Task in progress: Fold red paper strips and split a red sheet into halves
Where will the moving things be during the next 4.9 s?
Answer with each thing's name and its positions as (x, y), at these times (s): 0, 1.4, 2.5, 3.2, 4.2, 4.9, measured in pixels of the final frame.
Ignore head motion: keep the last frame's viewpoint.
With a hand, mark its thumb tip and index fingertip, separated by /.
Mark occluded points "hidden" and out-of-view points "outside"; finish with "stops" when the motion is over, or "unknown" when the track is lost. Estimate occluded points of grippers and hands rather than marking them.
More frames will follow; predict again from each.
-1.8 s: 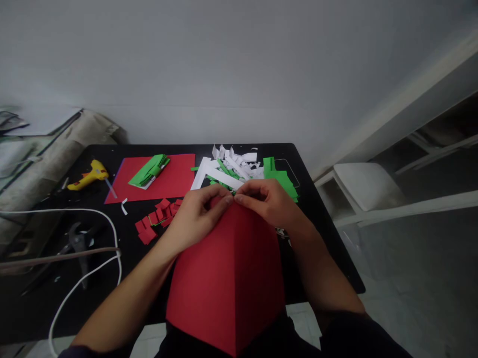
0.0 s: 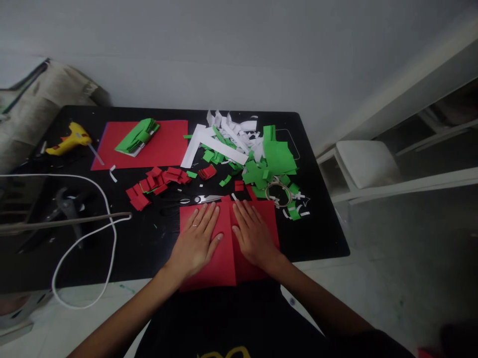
red paper half-sheet: (206, 247) (203, 227) (204, 229) (201, 230) (200, 232) (213, 244)
red paper half-sheet: (256, 242) (253, 224) (253, 224) (256, 222) stops
left hand: (220, 234)/(221, 208) (221, 244)/(220, 217) (215, 239)/(215, 211) (213, 239)/(211, 211) (173, 224)/(170, 229) (195, 235)/(192, 233)
right hand: (235, 226)/(231, 203) (241, 220)/(233, 202) (242, 224)/(240, 203) (244, 222)/(243, 201) (235, 225)/(229, 217) (230, 225)/(233, 215)

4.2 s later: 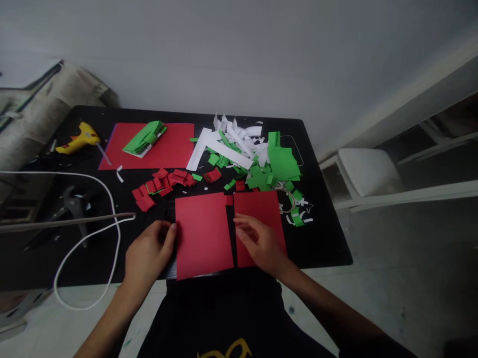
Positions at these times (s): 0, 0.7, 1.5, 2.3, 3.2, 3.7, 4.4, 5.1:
red paper half-sheet: (203, 235) (218, 247) (163, 239) (187, 245) (231, 231) (222, 251) (230, 230) (233, 226)
left hand: (177, 226)/(174, 231) (199, 238)/(196, 236) (169, 224)/(164, 226) (178, 226)/(180, 217) (217, 227)/(211, 210) (208, 213)/(210, 223) (227, 228)/(221, 222) (226, 217)/(221, 220)
right hand: (239, 229)/(233, 221) (235, 230)/(238, 219) (229, 211)/(226, 196) (239, 193)/(239, 185) (238, 221)/(233, 213) (253, 236)/(240, 224) (225, 220)/(234, 206) (235, 218)/(238, 204)

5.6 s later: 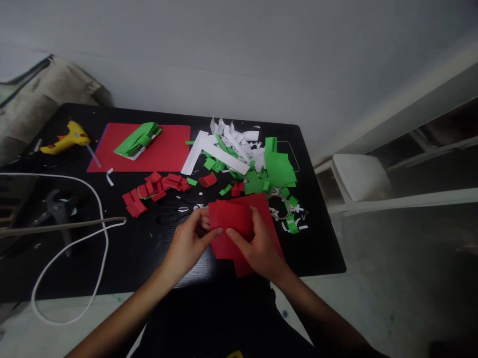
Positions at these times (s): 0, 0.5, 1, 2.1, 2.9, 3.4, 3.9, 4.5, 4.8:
red paper half-sheet: (231, 230) (234, 228) (233, 228) (235, 249) (218, 240) stops
left hand: (222, 230)/(214, 220) (221, 232)/(218, 224) (226, 240)/(220, 231) (222, 233)/(215, 251) (211, 222)/(217, 213) (209, 224)/(215, 215) (207, 225)/(214, 218) stops
right hand: (229, 229)/(241, 205) (230, 230)/(242, 201) (232, 223)/(246, 199) (232, 220)/(235, 208) (228, 221)/(223, 214) (225, 222)/(221, 215) (225, 222)/(219, 217) stops

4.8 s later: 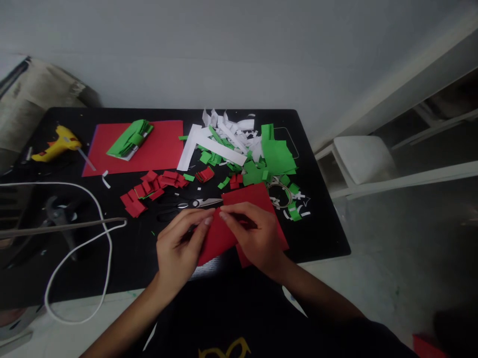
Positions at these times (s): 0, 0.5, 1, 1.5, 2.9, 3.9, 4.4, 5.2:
red paper half-sheet: (217, 237) (216, 238) (216, 237) (214, 238) (211, 246) (217, 262) (221, 240) (206, 235)
left hand: (209, 220)/(215, 214) (210, 221)/(213, 212) (210, 221)/(216, 215) (208, 220)/(213, 212) (196, 213)/(198, 218) (213, 220)/(211, 228) (200, 234)/(202, 234) (208, 223)/(205, 215)
right hand: (224, 214)/(220, 212) (223, 215)/(220, 211) (223, 213)/(220, 211) (222, 216)/(215, 211) (231, 215)/(234, 208) (214, 232)/(212, 235) (233, 217)/(236, 217) (223, 213)/(225, 212)

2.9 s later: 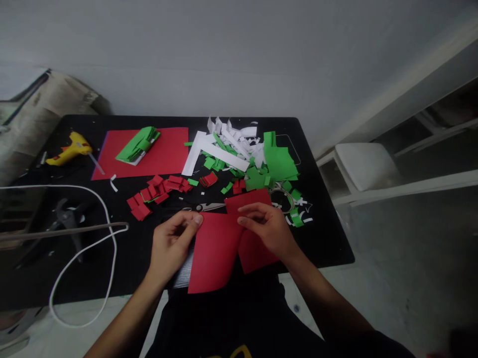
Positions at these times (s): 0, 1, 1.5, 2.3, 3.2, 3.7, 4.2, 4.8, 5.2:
red paper half-sheet: (214, 251) (221, 267) (225, 245) (210, 239) (211, 242) (213, 241) (214, 240) (214, 242) (220, 239)
left hand: (200, 217)/(202, 222) (217, 224)/(215, 232) (204, 238)/(206, 239) (212, 228)/(209, 219) (203, 221)/(203, 212) (200, 218)/(201, 218) (190, 212)/(193, 220) (195, 212)/(194, 217) (204, 214)/(203, 219)
right hand: (235, 220)/(237, 213) (217, 236)/(216, 239) (236, 222)/(239, 222) (227, 217)/(229, 216) (227, 216)/(228, 215) (229, 215)/(229, 214) (229, 214)/(230, 214) (230, 210)/(233, 211) (238, 211)/(240, 211)

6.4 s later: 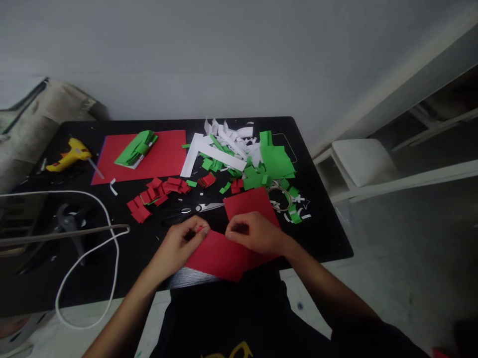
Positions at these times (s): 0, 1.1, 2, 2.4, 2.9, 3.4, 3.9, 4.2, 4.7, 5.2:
red paper half-sheet: (217, 255) (213, 235) (214, 238) (209, 239) (210, 239) (210, 238) (207, 238) (207, 235) (208, 239) (207, 239)
left hand: (209, 228)/(208, 235) (193, 212)/(193, 219) (201, 226)/(200, 219) (193, 243)/(195, 232) (210, 273)/(214, 257) (214, 277)/(216, 257) (210, 271)/(211, 256) (214, 253)/(216, 257) (203, 257)/(203, 262) (182, 262)/(183, 268)
right hand: (228, 234)/(227, 237) (237, 238)/(220, 231) (228, 219)/(225, 214) (224, 244)/(216, 247) (225, 265)/(215, 257) (245, 258)/(235, 253) (239, 249)/(232, 252) (223, 249)/(223, 255) (228, 247)/(225, 255) (227, 249)/(224, 257)

